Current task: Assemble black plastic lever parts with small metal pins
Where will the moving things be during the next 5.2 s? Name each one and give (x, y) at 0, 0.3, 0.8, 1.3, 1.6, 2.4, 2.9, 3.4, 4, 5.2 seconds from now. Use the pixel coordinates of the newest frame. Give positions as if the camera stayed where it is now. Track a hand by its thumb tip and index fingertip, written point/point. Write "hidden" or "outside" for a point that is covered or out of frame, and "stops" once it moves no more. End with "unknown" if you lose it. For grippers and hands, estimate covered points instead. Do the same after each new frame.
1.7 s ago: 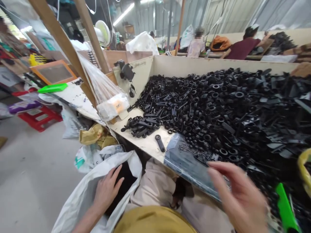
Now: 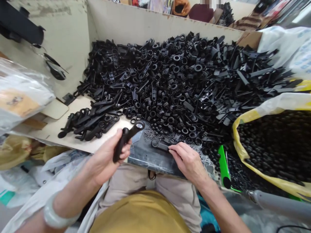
black plastic lever with ring end: (133, 131) (153, 154) (172, 157) (155, 162) (150, 159) (155, 158) stops
black plastic lever with ring end: (120, 146) (136, 172) (134, 177) (131, 168) (140, 166) (140, 167) (151, 173) (158, 188) (163, 160) hidden
left hand: (122, 131)/(129, 135) (141, 153)/(145, 161) (140, 158)/(148, 163) (133, 155)/(136, 152) (139, 154)/(137, 149) (138, 157)/(135, 152) (153, 165)/(144, 160) (153, 180)/(155, 175) (159, 163)/(166, 150) (163, 158)/(168, 148)
right hand: (170, 151)/(167, 150) (165, 155)/(162, 149) (169, 160)/(166, 154) (163, 164)/(156, 157) (159, 160)/(151, 155) (161, 159)/(156, 155) (165, 174)/(159, 172) (164, 180)/(158, 178) (168, 164)/(164, 159) (173, 150)/(168, 145)

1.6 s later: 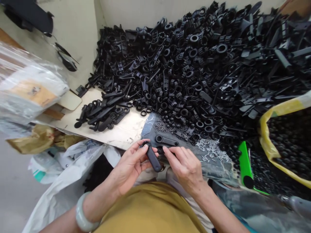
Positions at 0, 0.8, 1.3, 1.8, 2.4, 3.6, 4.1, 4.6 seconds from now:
black plastic lever with ring end: (167, 140) (167, 140) (167, 140) (167, 140) hidden (176, 136) (174, 136) (172, 136)
black plastic lever with ring end: (161, 151) (166, 150) stops
black plastic lever with ring end: (153, 157) (152, 159) (164, 165) (171, 180) (175, 153) hidden hidden (172, 154)
left hand: (151, 145)/(148, 140) (150, 148)/(147, 143) (166, 157)/(155, 151) (166, 172)/(168, 167) (171, 155)/(178, 142) (175, 151)/(181, 141) (177, 152)/(180, 142) (171, 122)/(170, 123)
right hand: (171, 152)/(163, 147) (174, 151)/(168, 147) (178, 167)/(172, 164) (177, 172)/(170, 170) (181, 157)/(177, 151) (186, 143)/(182, 138) (182, 141)/(178, 139) (182, 140)/(178, 139)

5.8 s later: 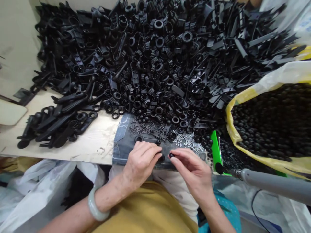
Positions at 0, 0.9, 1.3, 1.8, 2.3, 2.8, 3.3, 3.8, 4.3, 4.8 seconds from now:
grey electric screwdriver: (279, 184) (279, 184) (279, 184) (279, 184) (279, 184) outside (281, 159) (263, 156) (252, 162) (228, 151)
small black plastic cap: (172, 155) (162, 158) (161, 157) (164, 160) stops
right hand: (173, 157)/(171, 152) (164, 160)/(162, 160) (164, 160)/(163, 161) (166, 164)/(165, 156) (175, 173)/(172, 164) (285, 192)/outside (218, 147)/(229, 142) (210, 143)/(219, 144) (197, 146)/(207, 147) (175, 142)/(184, 140)

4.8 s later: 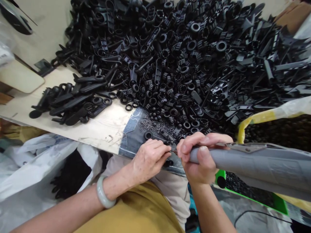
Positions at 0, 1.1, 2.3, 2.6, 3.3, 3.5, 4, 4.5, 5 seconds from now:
grey electric screwdriver: hidden hidden hidden hidden hidden hidden hidden (282, 142) outside
black plastic lever with ring end: (156, 138) (156, 138) (165, 140) (165, 140) hidden hidden hidden hidden hidden
left hand: (171, 152)/(171, 154) (170, 151)/(168, 154) (168, 144)/(172, 138) (169, 143)/(171, 142) (169, 142)/(169, 147) (169, 143)/(170, 144) (169, 144)/(167, 148) (169, 143)/(168, 146) (164, 143)/(176, 135)

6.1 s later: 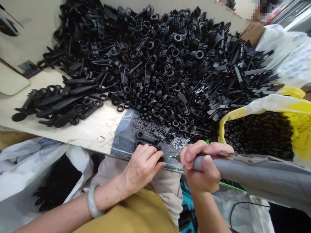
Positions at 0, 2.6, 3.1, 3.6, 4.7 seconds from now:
grey electric screwdriver: (255, 176) (255, 187) hidden hidden hidden
black plastic lever with ring end: (147, 137) (146, 139) (142, 153) hidden hidden
black plastic lever with ring end: (148, 146) (140, 145) (139, 161) hidden hidden
black plastic lever with ring end: (158, 159) hidden (136, 169) hidden hidden
left hand: (163, 160)/(163, 155) (164, 156)/(158, 159) (153, 166)/(145, 167) (46, 182)/(47, 171) (72, 122)/(68, 126)
right hand: (203, 153)/(210, 154) (247, 184)/(242, 178) unknown

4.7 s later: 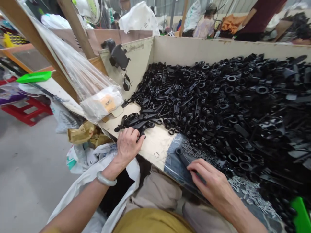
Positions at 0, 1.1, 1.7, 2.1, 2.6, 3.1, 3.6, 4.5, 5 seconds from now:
black plastic lever with ring end: (184, 159) (206, 165) stops
black plastic lever with ring end: hidden (194, 175) (213, 176) stops
black plastic lever with ring end: hidden (156, 143) (203, 194) (201, 184) (205, 186) (204, 185) (207, 187) (209, 189) (206, 188)
left hand: (143, 136)/(140, 138) (161, 144)/(154, 144) (210, 203)/(205, 198) (194, 183)/(203, 173) (194, 182)/(207, 174) (197, 180)/(201, 172) (195, 184)/(204, 178) (197, 183)/(207, 177) (196, 183)/(205, 175)
right hand: (194, 169)/(187, 170) (190, 172)/(185, 172) (217, 201)/(201, 192) (214, 190)/(207, 185) (213, 188)/(207, 184) (197, 149)/(196, 149) (217, 155)/(209, 150) (222, 175)/(215, 169) (219, 172)/(215, 170)

